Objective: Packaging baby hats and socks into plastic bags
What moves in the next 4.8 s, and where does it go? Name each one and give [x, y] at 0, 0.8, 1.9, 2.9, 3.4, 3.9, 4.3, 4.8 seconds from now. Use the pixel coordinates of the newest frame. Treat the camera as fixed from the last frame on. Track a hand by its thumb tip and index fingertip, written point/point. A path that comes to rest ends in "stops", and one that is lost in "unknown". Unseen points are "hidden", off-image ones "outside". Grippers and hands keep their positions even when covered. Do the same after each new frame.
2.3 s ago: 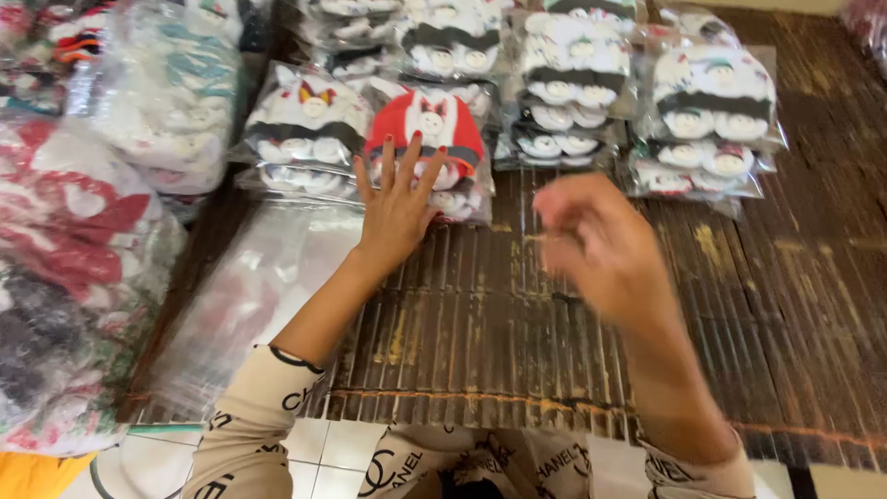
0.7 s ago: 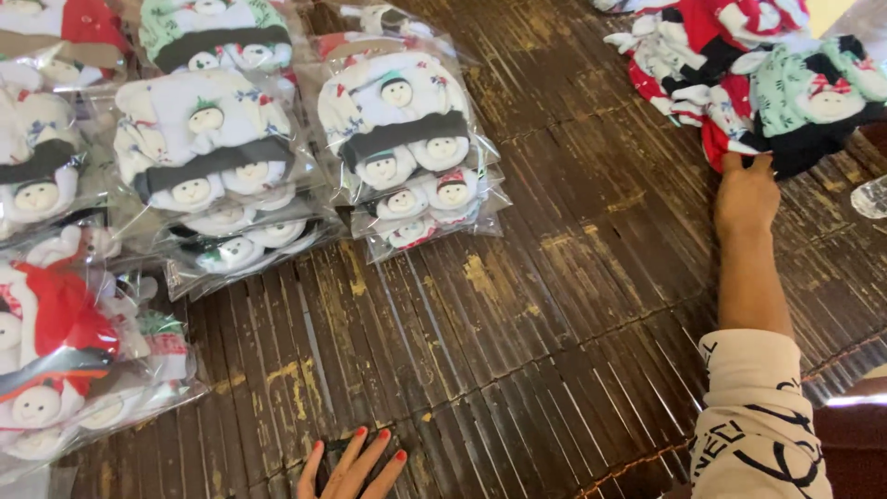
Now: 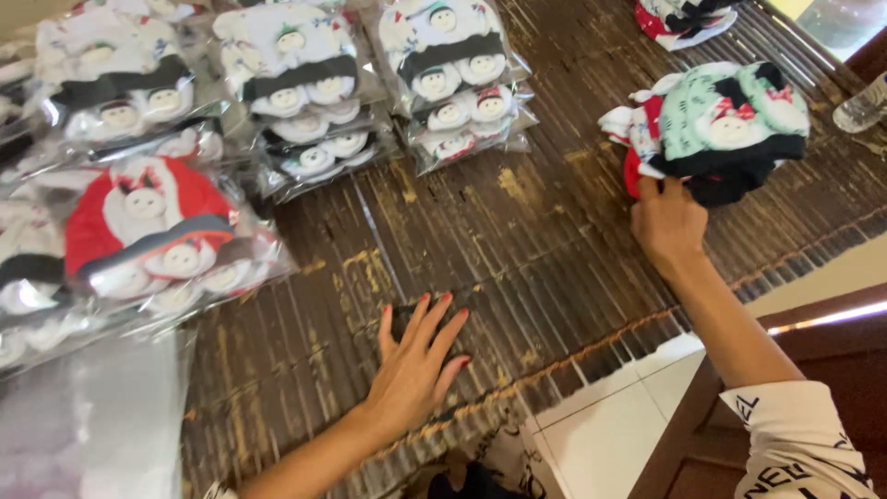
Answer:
mint green baby hat: [686, 122] [598, 220] [391, 343] [350, 340] [383, 355] [357, 367] [371, 350] [367, 336]
mint green baby sock: [730, 118] [637, 228] [409, 356] [322, 409] [325, 435] [332, 403] [397, 336] [352, 412]
mint green baby sock: [778, 100] [699, 215] [424, 337] [367, 362] [461, 304] [429, 339] stops
pile of assorted baby hats and socks: [707, 141] [619, 249] stops
left hand: [466, 360]/[465, 315] [447, 359]/[451, 315] [346, 302]/[400, 294] [344, 412]/[338, 389] [353, 439]/[318, 416] [364, 440]/[346, 418] [365, 393]/[361, 386] [351, 357]/[356, 360]
right hand: [643, 203]/[649, 184] [584, 312]/[594, 277] [456, 359]/[401, 312] [407, 367]/[385, 348] [499, 323]/[462, 293] [387, 351]/[366, 333] [459, 272]/[441, 282] [409, 370]/[400, 362]

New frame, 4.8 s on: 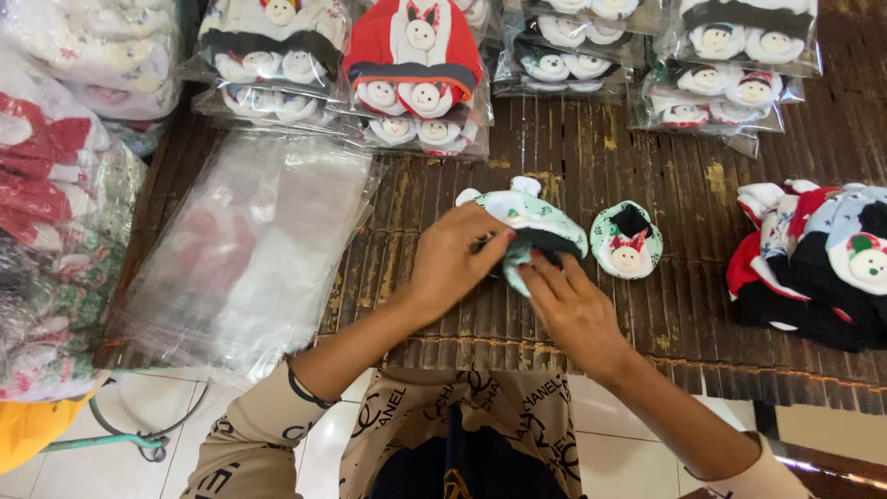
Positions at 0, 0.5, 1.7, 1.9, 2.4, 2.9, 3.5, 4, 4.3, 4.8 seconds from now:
mint green baby sock: [518, 266] [508, 277] [524, 289] [513, 293] [513, 293] [513, 293] [513, 293] [517, 290] [516, 292] [493, 293]
mint green baby sock: [626, 240] [626, 240] [626, 223] [632, 214] [618, 237] [551, 271] [550, 284] [551, 280] [554, 282] [549, 287]
left hand: [508, 233]/[511, 238] [479, 284]/[491, 247] [519, 282]/[531, 254] [515, 266]/[525, 256] [515, 240]/[517, 240] [533, 238]/[534, 236] [532, 264]/[536, 250] [494, 298]/[499, 292] [491, 305]/[497, 301] [462, 295]/[480, 272]
right hand: [531, 278]/[529, 266] [511, 290]/[514, 270] [610, 267]/[613, 234] [637, 243]/[637, 226] [633, 262]/[643, 242] [533, 286]/[522, 274] [563, 309]/[560, 277] [558, 289]/[558, 281] [551, 295]/[555, 277] [506, 304]/[498, 297]

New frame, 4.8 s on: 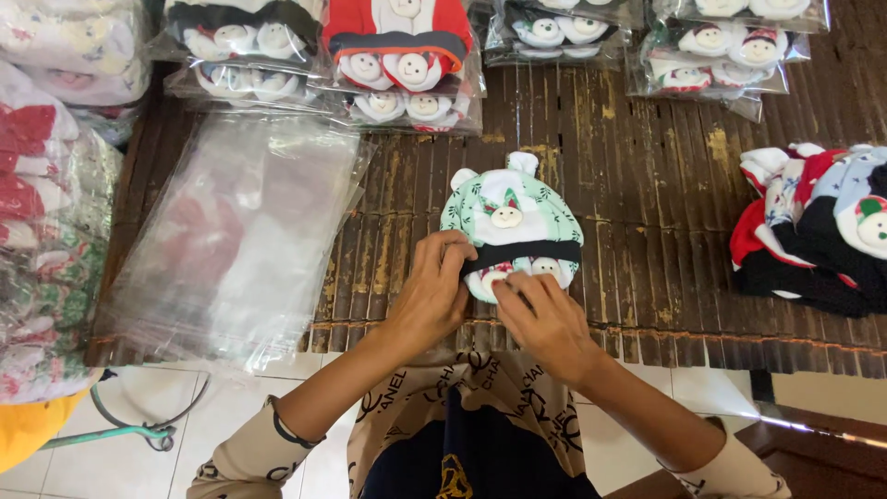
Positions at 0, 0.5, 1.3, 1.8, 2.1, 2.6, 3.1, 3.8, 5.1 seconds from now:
mint green baby hat: [510, 219] [505, 217] [515, 214] [505, 217] [505, 217] [505, 217] [505, 217] [503, 218] [587, 241]
mint green baby sock: [488, 283] [491, 290] [501, 292] [486, 294] [486, 294] [486, 294] [486, 294] [486, 294] [560, 305]
mint green baby sock: [549, 272] [549, 272] [546, 279] [543, 279] [543, 279] [543, 279] [543, 279] [543, 279] [591, 310]
clear plastic bag: [243, 238] [243, 238] [243, 238] [243, 238] [245, 244] [315, 236] [412, 218] [422, 226] [508, 173]
left hand: [457, 283]/[475, 259] [449, 294]/[485, 275] [498, 274]/[515, 239] [368, 256]/[378, 219] [270, 250]/[263, 246] [348, 204]/[335, 197] [436, 299]/[432, 265] [411, 257]/[404, 256] [561, 247]/[573, 232]
right hand: [502, 291]/[494, 284] [581, 271]/[577, 264] [554, 300]/[548, 274] [561, 271]/[548, 238] [569, 273]/[558, 242] [431, 321]/[421, 233] [475, 241]/[474, 253] [541, 228]/[566, 224] [562, 316]/[593, 266]

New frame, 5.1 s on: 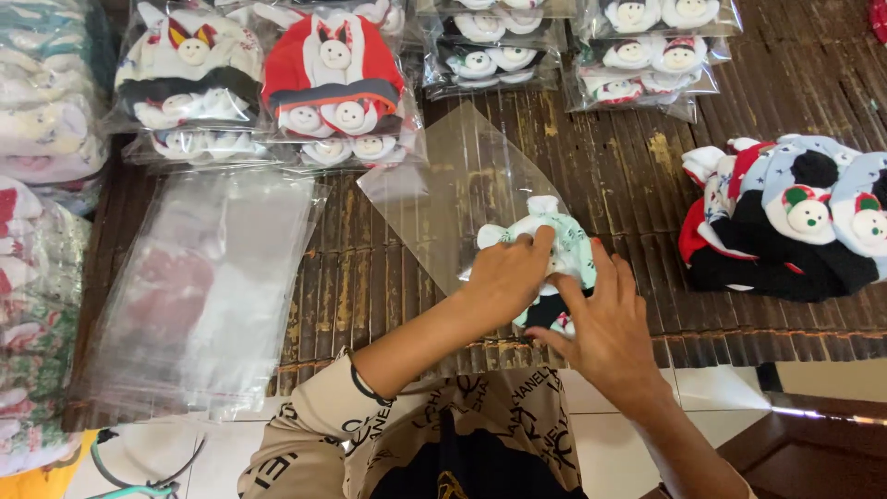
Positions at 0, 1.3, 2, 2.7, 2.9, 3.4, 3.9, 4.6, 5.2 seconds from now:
mint green baby hat: [547, 256] [572, 292] [574, 260] [545, 273] [528, 266] [537, 248] [551, 267] [540, 247] [520, 266]
mint green baby sock: [529, 322] [630, 359] [587, 322] [566, 326] [542, 320] [533, 326] [538, 338] [538, 311] [503, 327]
mint green baby sock: [561, 323] [647, 331] [622, 309] [585, 304] [573, 300] [576, 298] [590, 331] [584, 297] [552, 325]
clear plastic bag: [460, 201] [475, 214] [474, 200] [475, 192] [473, 197] [480, 204] [525, 213] [512, 193] [509, 213]
left hand: [527, 264]/[537, 248] [509, 268]/[523, 258] [536, 227]/[558, 209] [559, 227]/[567, 225] [573, 224]/[579, 212] [543, 316]/[529, 245] [535, 366]/[533, 291] [527, 319]/[532, 272] [486, 333]/[492, 291]
right hand: [536, 331]/[558, 279] [613, 339]/[604, 300] [594, 293]/[600, 266] [554, 291]/[552, 267] [540, 287]/[548, 261] [592, 261]/[643, 205] [608, 302]/[616, 241] [592, 315]/[590, 248] [558, 337]/[568, 273]

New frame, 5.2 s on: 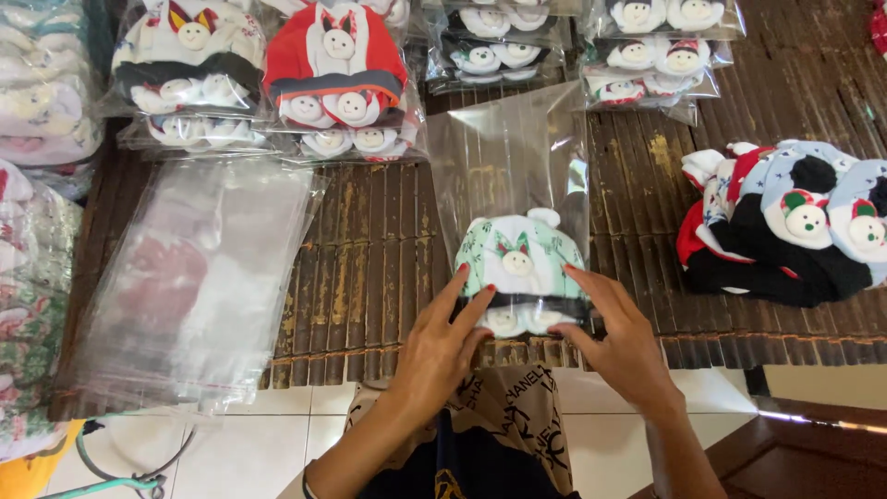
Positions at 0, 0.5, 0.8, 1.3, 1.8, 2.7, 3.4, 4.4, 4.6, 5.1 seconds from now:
mint green baby hat: [521, 261] [523, 245] [519, 234] [534, 241] [535, 238] [527, 228] [521, 265] [489, 257] [488, 256] [525, 271]
mint green baby sock: [502, 320] [511, 303] [503, 293] [522, 304] hidden hidden hidden hidden hidden [524, 344]
mint green baby sock: [550, 320] [551, 304] [547, 292] [562, 287] hidden hidden hidden hidden hidden [561, 322]
clear plastic bag: [513, 208] [510, 195] [509, 192] [513, 196] [510, 203] [497, 193] [479, 232] [443, 234] [446, 226] [504, 235]
left hand: [483, 326]/[491, 285] [497, 306]/[505, 274] [509, 309]/[504, 245] [502, 299]/[509, 253] [548, 285]/[552, 246] [553, 280]/[564, 240] [564, 310]/[571, 263] [533, 342]/[550, 259] [528, 327]/[546, 261] [528, 358]/[522, 296]
right hand: [555, 332]/[567, 270] [571, 299]/[568, 257] [559, 288]/[569, 247] [588, 283]/[594, 251] [528, 324]/[548, 273] [554, 305]/[552, 264] [537, 332]/[563, 263] [551, 362]/[527, 323] [573, 291]/[586, 230] [602, 318]/[611, 303]

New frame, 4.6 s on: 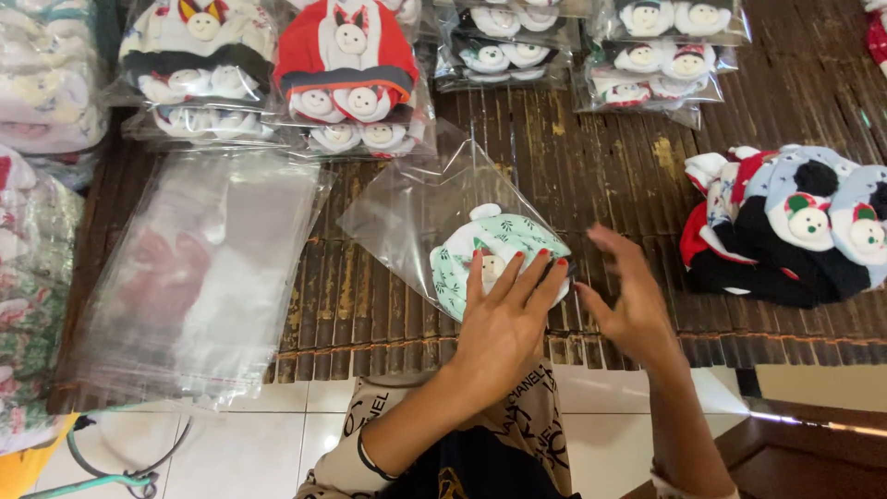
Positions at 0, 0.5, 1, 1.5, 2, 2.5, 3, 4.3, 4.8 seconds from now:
mint green baby hat: [496, 255] [532, 271] [552, 263] [563, 262] [567, 260] [570, 255] [575, 256] [566, 262] [530, 231]
mint green baby sock: hidden [529, 343] [554, 334] [546, 329] [563, 328] [566, 328] [567, 329] [553, 318] [522, 285]
mint green baby sock: hidden [566, 323] [588, 302] [587, 308] [594, 305] [603, 305] [609, 317] [599, 323] [570, 284]
clear plastic bag: [455, 225] [511, 235] [538, 240] [559, 241] [561, 235] [559, 234] [565, 232] [554, 247] [521, 211]
left hand: [533, 327]/[554, 262] [533, 357]/[530, 296] [509, 344]/[528, 287] [510, 326]/[535, 292] [532, 333]/[552, 285] [546, 315]/[568, 275] [554, 309]/[572, 272] [549, 359]/[572, 296] [550, 334]/[570, 284]
right hand: [579, 293]/[594, 232] [605, 320]/[615, 305] [614, 296]/[628, 276] [624, 320]/[639, 288] [585, 358]/[601, 370] [603, 308]/[602, 310] [608, 326]/[604, 327] [555, 361]/[544, 302] [515, 323]/[524, 262]

